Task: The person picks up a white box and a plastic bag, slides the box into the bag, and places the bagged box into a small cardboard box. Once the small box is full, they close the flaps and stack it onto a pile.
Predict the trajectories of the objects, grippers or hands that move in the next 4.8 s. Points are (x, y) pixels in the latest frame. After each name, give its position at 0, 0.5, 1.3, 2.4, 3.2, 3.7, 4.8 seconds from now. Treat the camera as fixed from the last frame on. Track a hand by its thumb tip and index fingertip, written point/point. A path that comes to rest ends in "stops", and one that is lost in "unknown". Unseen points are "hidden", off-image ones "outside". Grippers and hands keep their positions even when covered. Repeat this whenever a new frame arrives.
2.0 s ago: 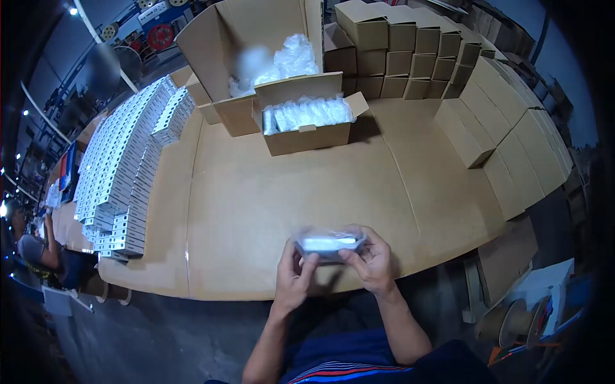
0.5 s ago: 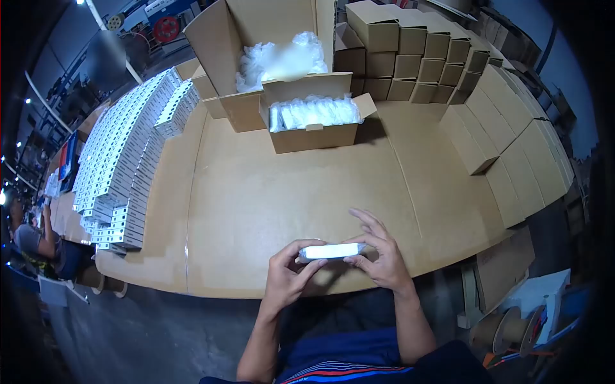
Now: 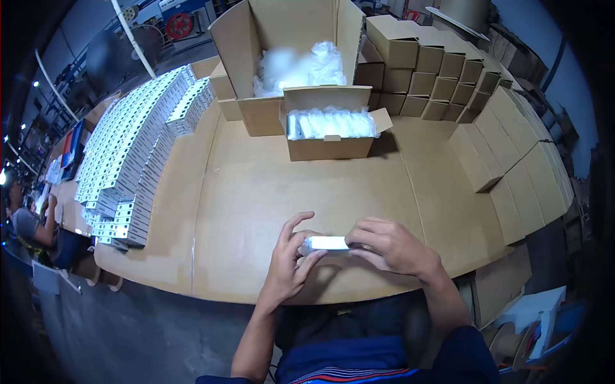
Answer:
white box in clear plastic bag: (328, 244) (314, 136) (297, 116) (298, 127) hidden hidden hidden
small cardboard box: (331, 134) (331, 134) (330, 127) (329, 126) (359, 196) (361, 211) (364, 206)
left hand: (323, 250)/(324, 239) (288, 177)/(270, 151) (309, 149)/(285, 117) (310, 144)/(287, 118) (343, 213)/(313, 174) (348, 223)/(314, 185) (335, 234)/(338, 218)
right hand: (355, 254)/(352, 243) (334, 148)/(340, 139) (296, 132)/(298, 115) (373, 159)/(387, 150) (372, 221)/(398, 183) (367, 218)/(402, 185) (408, 224)/(410, 216)

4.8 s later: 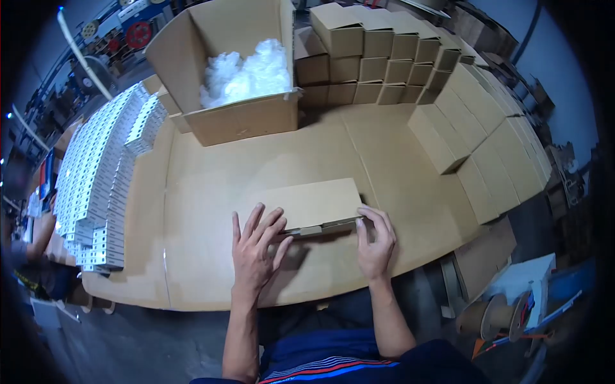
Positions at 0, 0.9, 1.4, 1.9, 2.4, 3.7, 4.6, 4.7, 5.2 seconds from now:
small cardboard box: (309, 208) (309, 209) (308, 210) (312, 206) (407, 197) (470, 195) (464, 196) stops
small cardboard box: (337, 30) (337, 30) (337, 30) (337, 30) (337, 30) (337, 30) (331, 14) (331, 7) (358, 38)
left hand: (284, 239)/(284, 223) (299, 245)/(300, 239) (301, 233)/(296, 237) (301, 226)/(285, 212) (387, 200)/(386, 174) (455, 201)/(466, 166) (329, 75)/(320, 49) (332, 75)/(320, 47) (371, 103)/(325, 42)
right hand: (358, 221)/(360, 213) (318, 239)/(322, 235) (319, 231)/(329, 233) (331, 227)/(348, 190) (415, 221)/(447, 211) (473, 218)/(495, 209) (327, 35)/(345, 13) (327, 26)/(347, 5) (375, 80)/(382, 61)

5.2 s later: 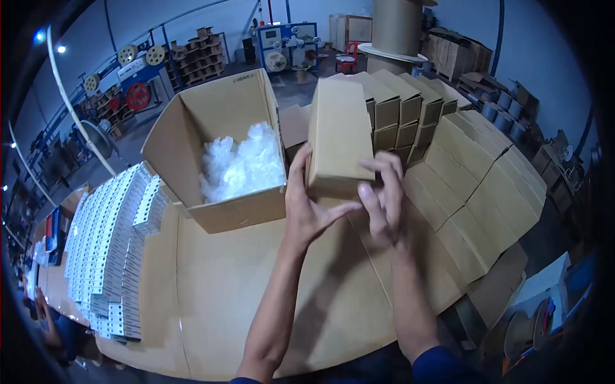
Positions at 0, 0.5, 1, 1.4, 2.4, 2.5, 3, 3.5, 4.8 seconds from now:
small cardboard box: (340, 137) (300, 302) (296, 314) (294, 322) (273, 226) (269, 227) stops
white box with logo: hidden hidden hidden hidden hidden hidden (139, 229) (142, 226) (251, 139)
left hand: (358, 204)/(310, 147) (276, 337)/(256, 309) (244, 309)/(254, 315) (250, 328)/(218, 314) (215, 230)/(216, 222) (220, 235)/(206, 222) (150, 238)/(139, 223) (146, 239)/(142, 230) (223, 159)/(216, 156)
right hand: (358, 189)/(365, 162) (315, 347)/(313, 323) (332, 299)/(337, 276) (324, 319)/(325, 298) (316, 208)/(319, 197) (304, 212)/(317, 194) (162, 243)/(150, 225) (160, 223)/(146, 208) (248, 156)/(244, 144)

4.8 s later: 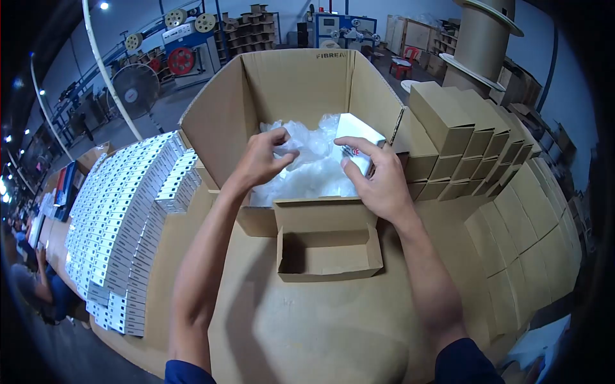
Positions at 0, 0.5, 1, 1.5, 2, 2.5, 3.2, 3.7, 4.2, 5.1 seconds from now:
white box with logo: (358, 142) (364, 290) (375, 370) (365, 380) (379, 383) (377, 383) (378, 374) outside outside (344, 379)
clear plastic bag: (300, 144) (324, 309) outside outside outside outside outside outside outside outside
left hand: (294, 153)/(284, 147) (319, 326)/(304, 304) (341, 383)/(342, 379) outside outside outside/(332, 376) outside outside outside/(343, 383) outside/(331, 373)
right hand: (345, 163)/(341, 144) (347, 314)/(342, 297) (362, 383)/(361, 379) outside outside outside outside/(364, 383) outside/(427, 379) outside outside/(376, 373)

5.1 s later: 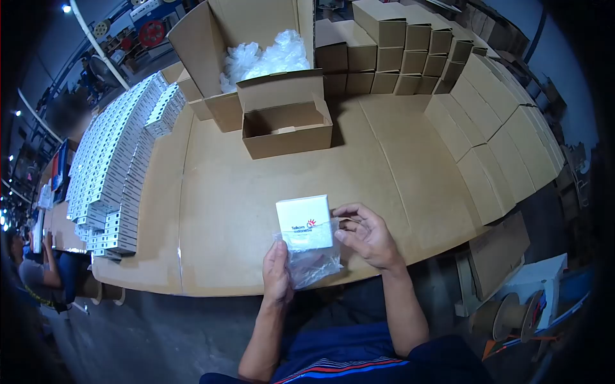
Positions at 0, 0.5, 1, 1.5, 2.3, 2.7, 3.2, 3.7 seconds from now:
white box with logo: (305, 225) (312, 233) (320, 234) (319, 239) (325, 239) (325, 246) (293, 219) (289, 99)
clear plastic bag: (310, 255) (310, 236) (315, 235) (316, 239) (316, 240) (321, 247) (287, 220) (288, 98)
left hand: (280, 241)/(297, 233) (278, 235)/(288, 211) (304, 241)/(299, 220) (292, 232)/(305, 233) (286, 235)/(278, 213) (310, 256)/(311, 236) (284, 229)/(273, 196) (266, 156)/(252, 127)
right hand: (337, 234)/(336, 214) (341, 228)/(341, 216) (323, 239)/(327, 217) (334, 234)/(333, 229) (327, 248)/(332, 232) (329, 256)/(330, 237) (320, 229)/(313, 218) (295, 115)/(298, 105)

